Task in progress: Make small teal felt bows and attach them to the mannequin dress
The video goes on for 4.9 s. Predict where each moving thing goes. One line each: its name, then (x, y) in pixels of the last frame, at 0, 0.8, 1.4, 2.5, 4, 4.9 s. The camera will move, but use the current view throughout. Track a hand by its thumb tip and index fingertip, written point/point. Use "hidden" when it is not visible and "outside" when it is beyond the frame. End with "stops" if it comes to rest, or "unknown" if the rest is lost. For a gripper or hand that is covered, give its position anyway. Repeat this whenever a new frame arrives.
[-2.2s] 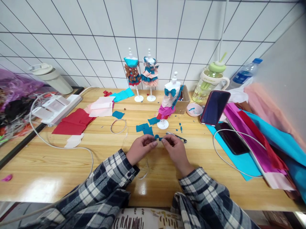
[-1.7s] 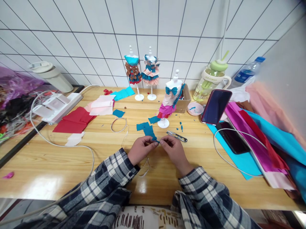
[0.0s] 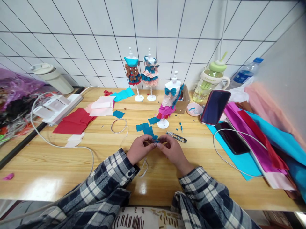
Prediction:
small teal felt bow: (156, 140) (156, 141) (157, 140) (158, 141) (179, 94) (178, 94)
left hand: (158, 144)/(154, 144) (158, 144)/(154, 145) (158, 143)/(155, 145) (156, 140)/(153, 141) (164, 122)/(165, 124) (164, 121)/(165, 122)
right hand: (157, 143)/(159, 139) (160, 142)/(161, 143) (160, 142)/(161, 143) (159, 144)/(159, 142) (183, 95)/(182, 97) (180, 93)/(179, 96)

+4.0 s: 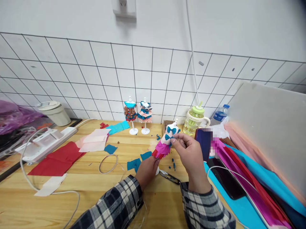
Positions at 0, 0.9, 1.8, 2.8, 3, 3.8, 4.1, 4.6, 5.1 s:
small teal felt bow: (170, 137) (169, 134) (170, 135) (169, 136) (168, 136) (168, 135) (173, 134) (170, 134) (174, 161)
mini mannequin with pink and magenta dress: (165, 142) (164, 141) (164, 142) (163, 140) (163, 140) (162, 140) (166, 141) (161, 140) (150, 139)
left hand: (158, 159)/(159, 161) (158, 158)/(160, 159) (158, 157)/(158, 159) (155, 157)/(156, 158) (155, 157)/(156, 158) (155, 157)/(156, 158) (154, 158)/(155, 161) (154, 157)/(155, 159) (151, 153)/(153, 156)
right hand: (173, 139)/(172, 139) (171, 135)/(171, 136) (172, 137)/(174, 142) (171, 136)/(173, 136) (171, 137)/(171, 137) (170, 135)/(171, 139) (174, 135)/(177, 141) (172, 136)/(171, 139) (177, 161)/(176, 161)

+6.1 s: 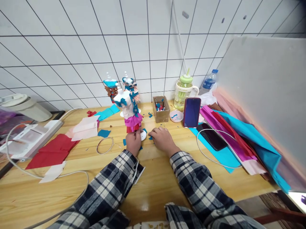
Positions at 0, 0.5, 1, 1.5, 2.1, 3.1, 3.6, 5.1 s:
small teal felt bow: (151, 138) (155, 136) (155, 136) (155, 136) (155, 136) (155, 136) (147, 149) (132, 164)
mini mannequin with pink and magenta dress: (130, 113) (134, 111) (140, 117) (136, 111) (132, 111) (142, 118) stops
left hand: (139, 129)/(142, 131) (141, 129)/(144, 131) (144, 131)/(146, 133) (143, 130)/(145, 132) (140, 128)/(142, 131) (124, 138)/(124, 140) (137, 152)/(139, 149) (137, 153)/(137, 154)
right hand: (153, 136)/(150, 136) (156, 134)/(155, 133) (159, 131)/(159, 132) (154, 133)/(149, 129) (151, 134)/(151, 134) (163, 135)/(158, 131) (157, 140)/(154, 140) (141, 154)/(142, 154)

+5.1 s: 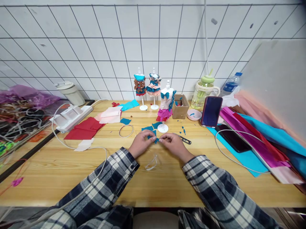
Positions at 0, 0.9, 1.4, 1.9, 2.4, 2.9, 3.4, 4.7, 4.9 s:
small teal felt bow: (157, 140) (158, 139) (162, 139) (165, 142) stops
thin tape roll with trailing white strip: (126, 131) (126, 131) (126, 131) (127, 129) (156, 133) (153, 134) (151, 134) (141, 130) (133, 129)
left hand: (157, 137)/(156, 139) (158, 139)/(157, 141) (146, 132)/(147, 130) (129, 132)/(128, 132) (152, 140)/(154, 136) (156, 141)/(153, 128) (154, 143)/(150, 127) (144, 137)/(147, 129) (135, 134)/(138, 129)
right hand: (159, 140)/(159, 141) (160, 140)/(159, 138) (164, 138)/(164, 140) (171, 136)/(168, 135) (160, 140)/(157, 141) (155, 145)/(155, 147) (161, 141)/(162, 144) (167, 136)/(165, 136) (169, 138)/(166, 127)

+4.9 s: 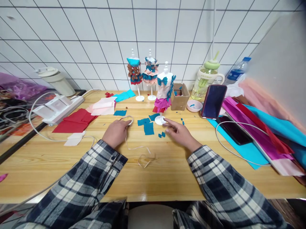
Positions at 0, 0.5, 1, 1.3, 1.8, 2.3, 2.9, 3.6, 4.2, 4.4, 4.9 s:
small teal felt bow: (162, 135) (160, 135) (154, 140) (154, 140) (152, 137) (153, 137) (151, 137) (152, 139) (154, 137) (153, 137) (158, 126)
left hand: (129, 126)/(133, 121) (147, 132)/(148, 130) (153, 141)/(153, 140) (153, 140)/(152, 142) (152, 137)/(151, 139) (153, 138)/(151, 139) (150, 138)/(147, 139) (150, 139)/(152, 138) (151, 137)/(150, 138) (152, 138)/(150, 139) (151, 129)/(151, 126)
right hand: (166, 131)/(164, 119) (163, 135)/(165, 114) (157, 141)/(157, 127) (156, 140)/(157, 127) (155, 139)/(155, 138) (156, 139)/(155, 138) (159, 137)/(154, 134) (158, 139)/(155, 139) (155, 140)/(155, 136) (155, 137)/(156, 137) (161, 125)/(162, 126)

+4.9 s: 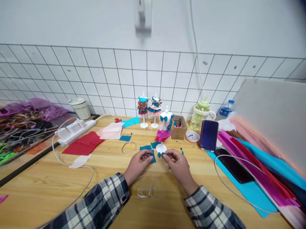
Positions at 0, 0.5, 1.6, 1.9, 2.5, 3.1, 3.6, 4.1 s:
small teal felt bow: (161, 155) (167, 127) (179, 122) (179, 122) (178, 123) (180, 123) (175, 121) (167, 123)
mini mannequin with pink and magenta dress: (164, 128) (171, 126) (175, 129) (173, 129) (174, 129) (175, 129) (172, 128) (168, 128)
left hand: (154, 157)/(154, 154) (168, 142)/(169, 144) (170, 148)/(170, 151) (169, 147)/(170, 150) (169, 147)/(170, 150) (168, 146)/(171, 149) (168, 146)/(170, 148) (165, 143)/(166, 145)
right hand: (164, 155)/(164, 155) (171, 129)/(170, 128) (181, 123)/(181, 125) (181, 123)/(181, 125) (179, 124)/(180, 125) (182, 123)/(184, 127) (183, 127)/(177, 123) (188, 147)/(184, 145)

